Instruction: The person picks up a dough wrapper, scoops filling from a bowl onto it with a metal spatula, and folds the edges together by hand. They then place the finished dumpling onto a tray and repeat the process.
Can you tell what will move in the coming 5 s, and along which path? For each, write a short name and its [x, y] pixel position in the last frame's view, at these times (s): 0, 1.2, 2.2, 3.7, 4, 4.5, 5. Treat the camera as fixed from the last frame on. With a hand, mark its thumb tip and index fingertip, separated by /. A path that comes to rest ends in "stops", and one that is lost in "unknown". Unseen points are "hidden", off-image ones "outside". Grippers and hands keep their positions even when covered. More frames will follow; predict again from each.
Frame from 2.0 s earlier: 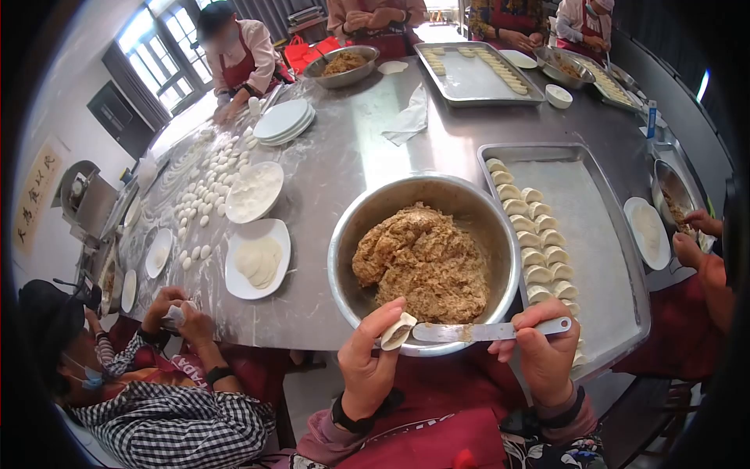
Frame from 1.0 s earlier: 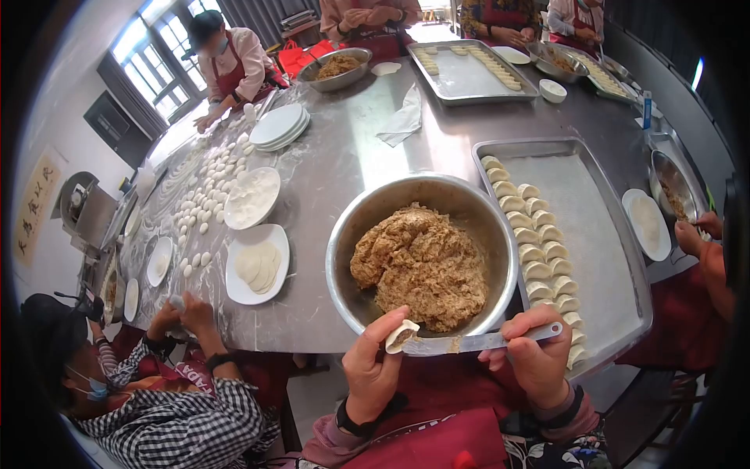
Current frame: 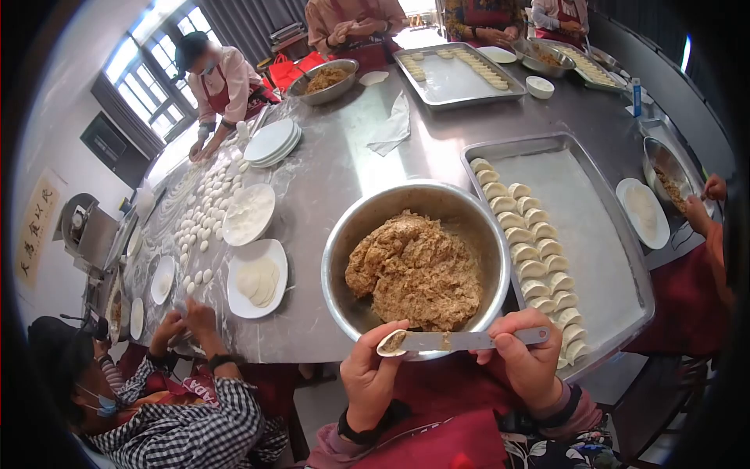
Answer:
metal spatula: [472, 340] [464, 345] [470, 305] stops
filled dumpling: [393, 342] [386, 340] [404, 348] [412, 354] stops
left hand: [400, 345]/[394, 324] [394, 346]/[378, 314] [394, 355]/[398, 326] [410, 361]/[413, 333] [411, 364]/[405, 332] [416, 366]/[406, 333] [414, 362]/[416, 335]
right hand: [498, 337]/[496, 332] [496, 349]/[494, 340] [422, 362]/[431, 337] [421, 358]/[425, 352] [422, 364]/[426, 347] [419, 369]/[418, 355] [425, 363]/[430, 348]

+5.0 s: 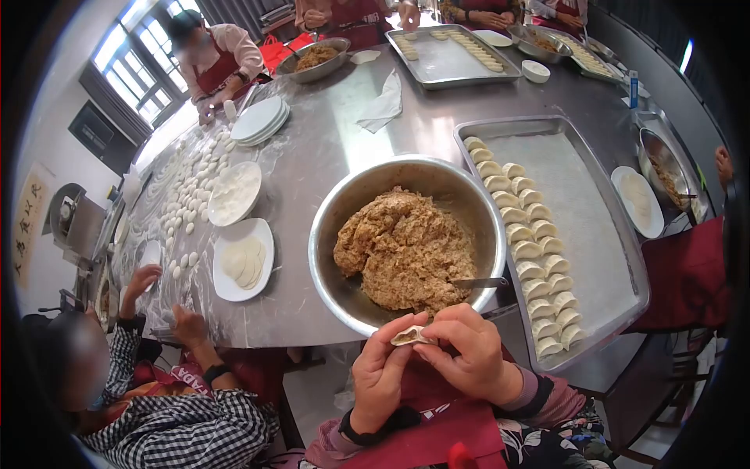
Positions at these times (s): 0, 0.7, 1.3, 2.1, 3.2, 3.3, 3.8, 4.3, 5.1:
filled dumpling: [411, 337] [412, 339] [421, 341] [426, 338] [401, 342] [410, 344] [426, 356] [417, 344] [410, 343]
left hand: [407, 345]/[409, 316] [411, 347]/[401, 311] [418, 349]/[420, 317] [422, 349]/[419, 311] [391, 349]/[374, 307] [402, 352]/[388, 308] [418, 353]/[401, 309] [417, 356]/[409, 326] [407, 364]/[401, 314]
right hand: [420, 346]/[426, 330] [420, 342]/[424, 331] [423, 340]/[429, 328] [429, 332]/[434, 327] [435, 313]/[427, 297] [417, 339]/[404, 310] [415, 353]/[398, 343] [407, 357]/[393, 342] [416, 342]/[404, 328]

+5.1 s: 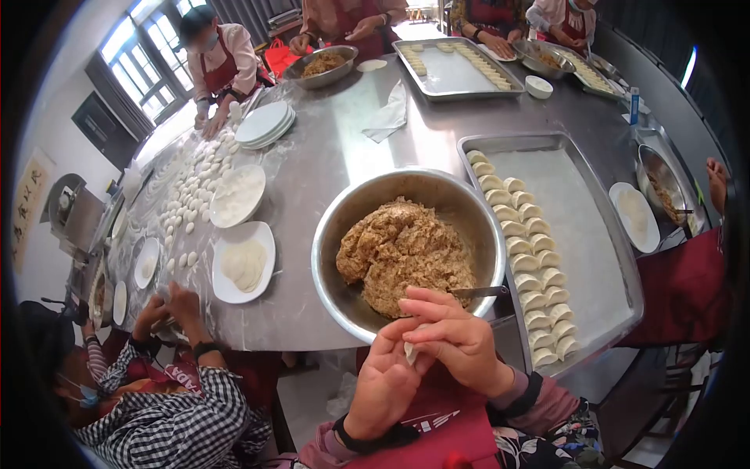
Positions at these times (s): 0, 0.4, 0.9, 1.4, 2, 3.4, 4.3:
filled dumpling: [412, 349] [423, 346] [419, 350] [412, 365] hidden [428, 348] [439, 343]
left hand: [409, 369]/[404, 321] [382, 350]/[415, 314] [379, 342]/[424, 319] [397, 335]/[442, 329] [412, 333]/[448, 337] [373, 329]/[429, 307] [387, 307]/[437, 296]
right hand: [418, 348]/[407, 334] [429, 340]/[417, 324] [424, 348]/[415, 338] [421, 370]/[412, 359] [426, 378]/[424, 371] [437, 339]/[424, 325] [437, 353]/[432, 322]

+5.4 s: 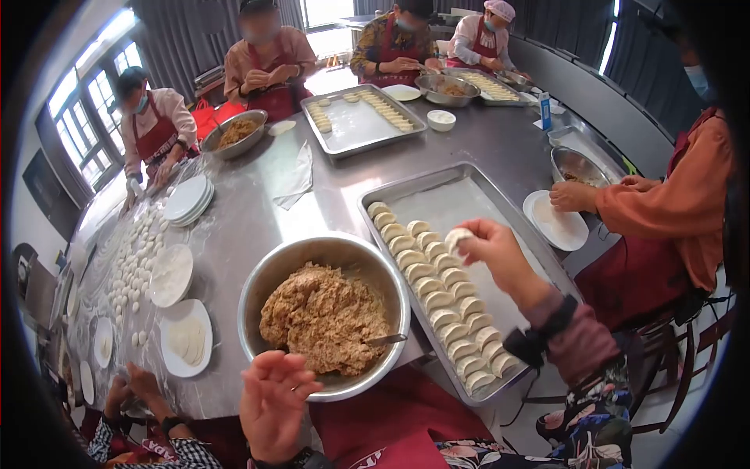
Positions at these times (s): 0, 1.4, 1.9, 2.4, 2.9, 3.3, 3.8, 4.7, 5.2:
filled dumpling: [458, 242] [409, 217] stops
left hand: [240, 375]/[277, 357] [225, 362]/[240, 343] [196, 381]/[206, 368] [180, 347]/[172, 340] [178, 329]/[172, 322] [175, 337]/[174, 338] [191, 346]/[191, 335] [187, 354]/[189, 342] [182, 350]/[175, 346]
right hand: [459, 242]/[454, 232] [409, 216]/[409, 211] [417, 211]/[415, 199] [375, 357]/[369, 350] [384, 356]/[380, 348] [386, 354]/[381, 349] [386, 352]/[382, 345] [408, 354]/[410, 352] [416, 349]/[415, 345]

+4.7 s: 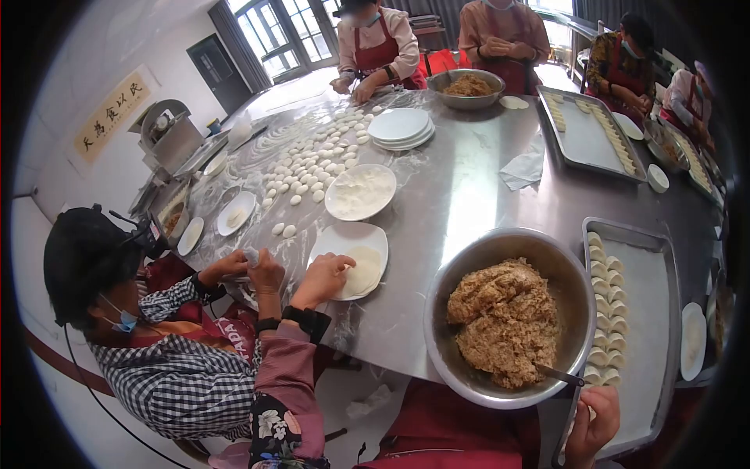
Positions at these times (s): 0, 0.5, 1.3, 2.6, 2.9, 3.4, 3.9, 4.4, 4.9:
metal spatula: [555, 374] [555, 374] [552, 371] [581, 351] [518, 375] [575, 362] [569, 362] [560, 360] [570, 359]
round dough wrapper: [353, 276] [340, 278] [360, 290] [388, 333] [391, 336] [388, 339] [411, 342] [410, 343] [479, 349]
left hand: [340, 276]/[350, 266] [338, 269]/[333, 262] [344, 297]/[349, 282] [367, 333]/[381, 320] [370, 336]/[384, 322] [362, 337]/[382, 323] [382, 340]/[405, 325] [381, 346]/[404, 326] [446, 348]/[467, 324]
right hand: [580, 402]/[584, 402] [585, 400]/[589, 397] [555, 383]/[561, 368] [589, 359]/[592, 354] [512, 411]/[511, 395] [598, 366]/[594, 360] [585, 363]/[583, 359] [574, 360]/[573, 357] [592, 372]/[590, 362]

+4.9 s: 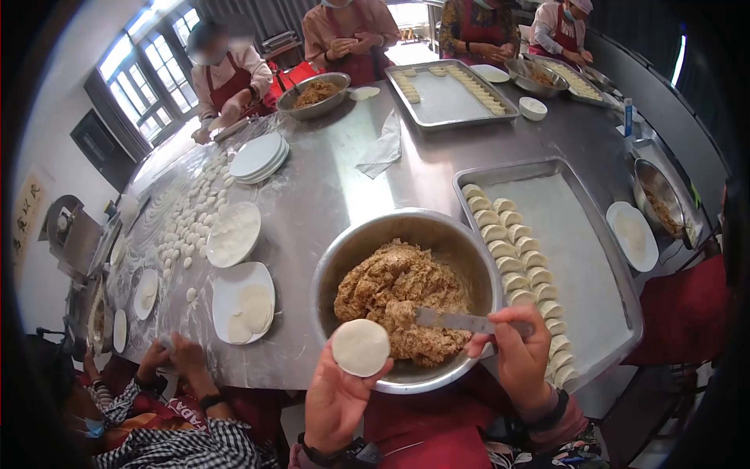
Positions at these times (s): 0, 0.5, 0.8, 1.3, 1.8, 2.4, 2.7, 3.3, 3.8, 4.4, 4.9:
metal spatula: [469, 322] [432, 376] [439, 365] [431, 368] [464, 344] [444, 358] [468, 341] [464, 333] [484, 317] [479, 331] [470, 338]
round dough wrapper: [361, 347] [376, 345] [384, 344] [378, 344] [371, 343] [393, 354] [397, 359] [404, 368] [382, 356] [381, 380] [419, 378]
right hand: [499, 327]/[492, 318] [457, 410]/[440, 404] [473, 400]/[462, 393] [462, 396]/[449, 391] [503, 368]/[502, 357] [484, 355]/[474, 349] [512, 343]/[505, 334] [503, 304]/[490, 307] [527, 298]/[514, 299] [497, 342]/[492, 332] [442, 399]/[439, 399]

